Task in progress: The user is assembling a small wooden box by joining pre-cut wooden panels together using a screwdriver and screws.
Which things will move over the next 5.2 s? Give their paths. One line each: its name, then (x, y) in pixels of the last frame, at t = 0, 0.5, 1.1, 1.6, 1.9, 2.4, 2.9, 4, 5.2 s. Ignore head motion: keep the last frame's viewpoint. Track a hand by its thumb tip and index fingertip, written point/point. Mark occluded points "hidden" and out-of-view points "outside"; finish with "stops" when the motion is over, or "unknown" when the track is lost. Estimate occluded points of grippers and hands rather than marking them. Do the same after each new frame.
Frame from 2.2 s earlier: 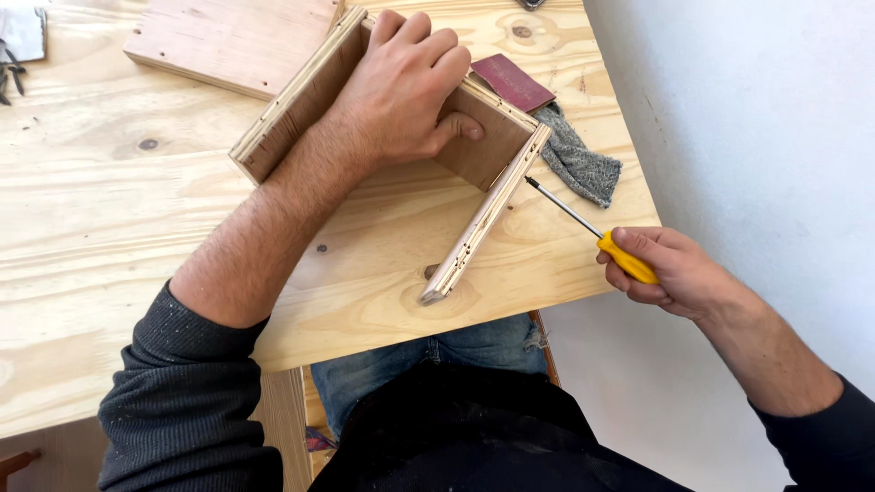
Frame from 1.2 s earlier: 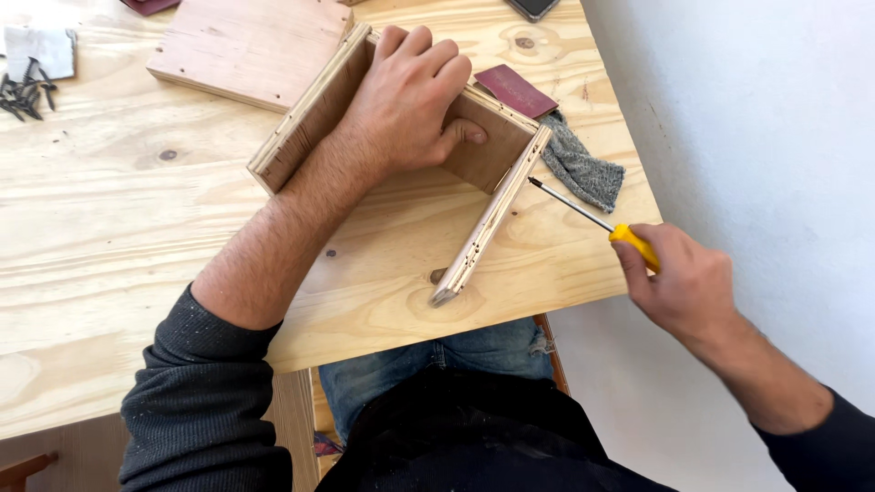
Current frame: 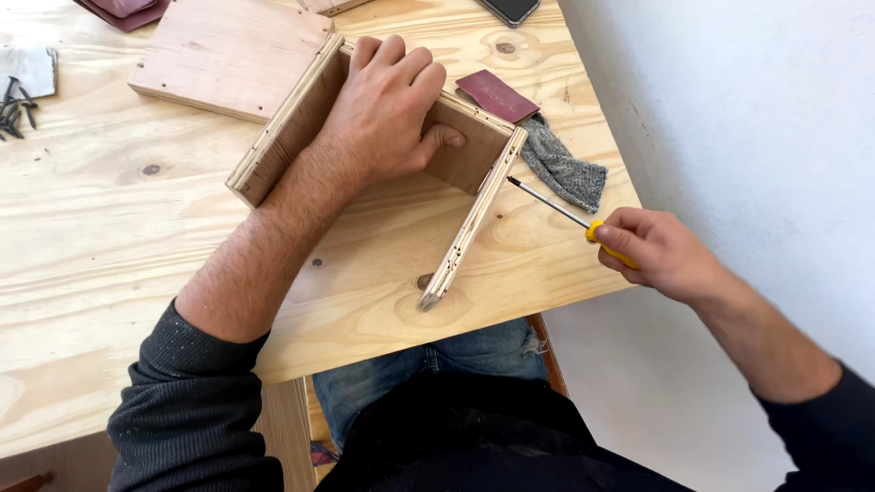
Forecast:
yellow-handled screwdriver: (593, 230) (596, 228) (586, 236) (593, 217) (584, 229) (587, 223) (597, 209) (589, 210) (590, 198)
right hand: (598, 232)/(597, 248) (599, 228)/(607, 235) (585, 236)/(592, 257) (582, 225)/(616, 225) (578, 229)/(586, 258) (585, 223)/(600, 238) (581, 216)/(618, 206) (576, 219)/(615, 221) (576, 215)/(603, 195)

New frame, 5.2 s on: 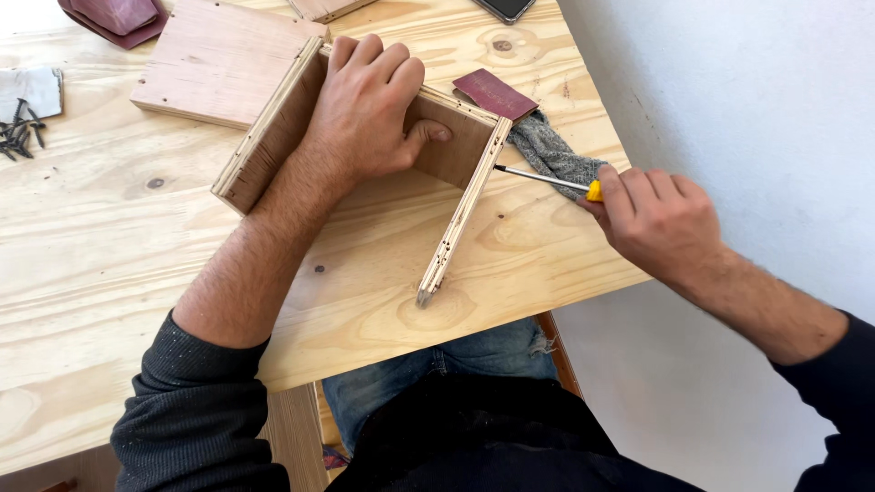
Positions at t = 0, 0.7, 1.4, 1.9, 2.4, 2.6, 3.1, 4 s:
yellow-handled screwdriver: (591, 190) (590, 184) (579, 201) (593, 201) (537, 211) (534, 211) (542, 218) (558, 231)
right hand: (577, 208)/(604, 187) (576, 212)/(609, 200) (574, 187)/(589, 235) (588, 219)/(608, 232) (553, 222)/(552, 194) (547, 212)/(547, 190) (491, 204)/(499, 201) (460, 216)/(469, 203)

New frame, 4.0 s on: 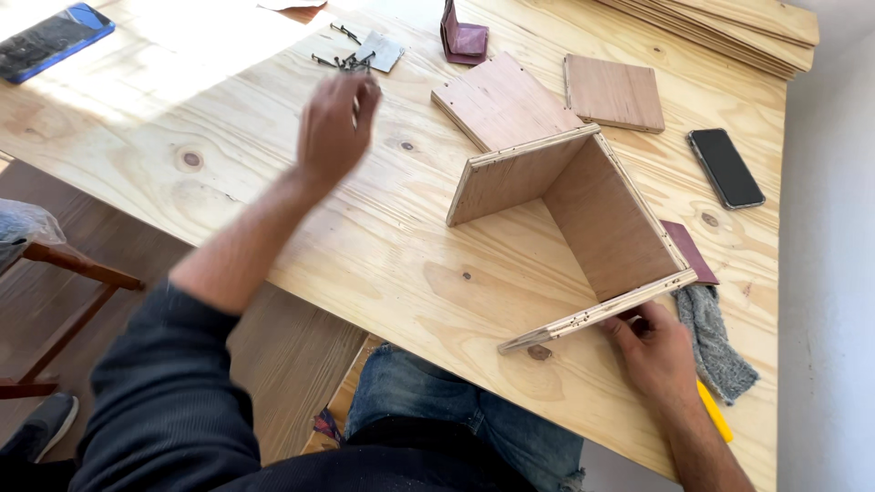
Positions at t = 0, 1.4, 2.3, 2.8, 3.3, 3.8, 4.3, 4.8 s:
yellow-handled screwdriver: (697, 384) (697, 384) (753, 436) (685, 485) (683, 471) (672, 450) (676, 428) (679, 421)
black screw: hidden hidden hidden (616, 384) (613, 362) (621, 335) (611, 322) (611, 319)
left hand: (380, 108)/(382, 103) (418, 144)/(430, 143) (497, 168)/(498, 171) (609, 384)/(608, 379) (619, 372)/(627, 381) (627, 346)/(647, 364) (621, 338)/(638, 349) (617, 333)/(634, 345)
right hand: (605, 316)/(618, 311) (622, 319)/(639, 300) (744, 452)/(753, 446) outside/(687, 484) (671, 484)/(686, 470) (672, 468)/(666, 448) (680, 447)/(678, 431) (683, 437)/(679, 422)

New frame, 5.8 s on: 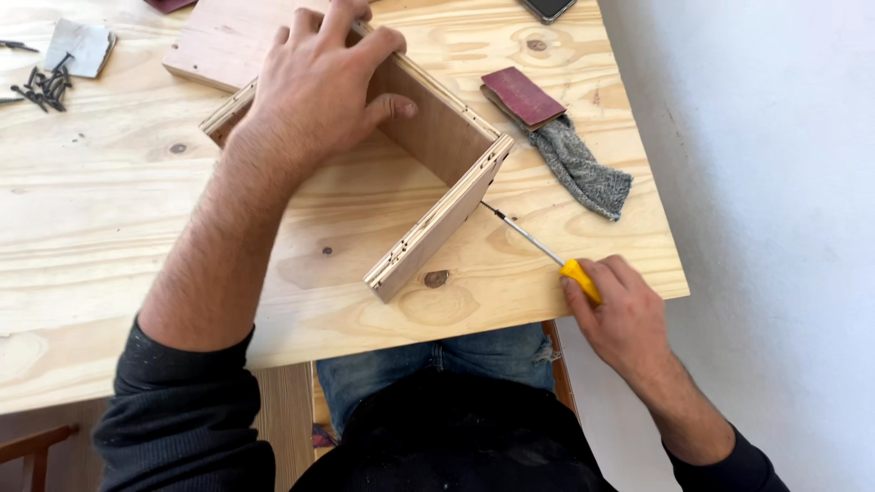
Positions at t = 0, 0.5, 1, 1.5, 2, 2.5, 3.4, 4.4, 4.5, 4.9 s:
yellow-handled screwdriver: (567, 268) (567, 266) (566, 266) (572, 255) (569, 263) (569, 260) (577, 246) stops
right hand: (569, 281)/(579, 265) (567, 280)/(579, 267) (562, 276)/(578, 280) (567, 265)/(585, 267) (558, 273)/(578, 283) (563, 262)/(556, 276) (571, 255)/(593, 250) (570, 275)/(586, 266) (577, 273)/(595, 259) (574, 251)/(585, 261)

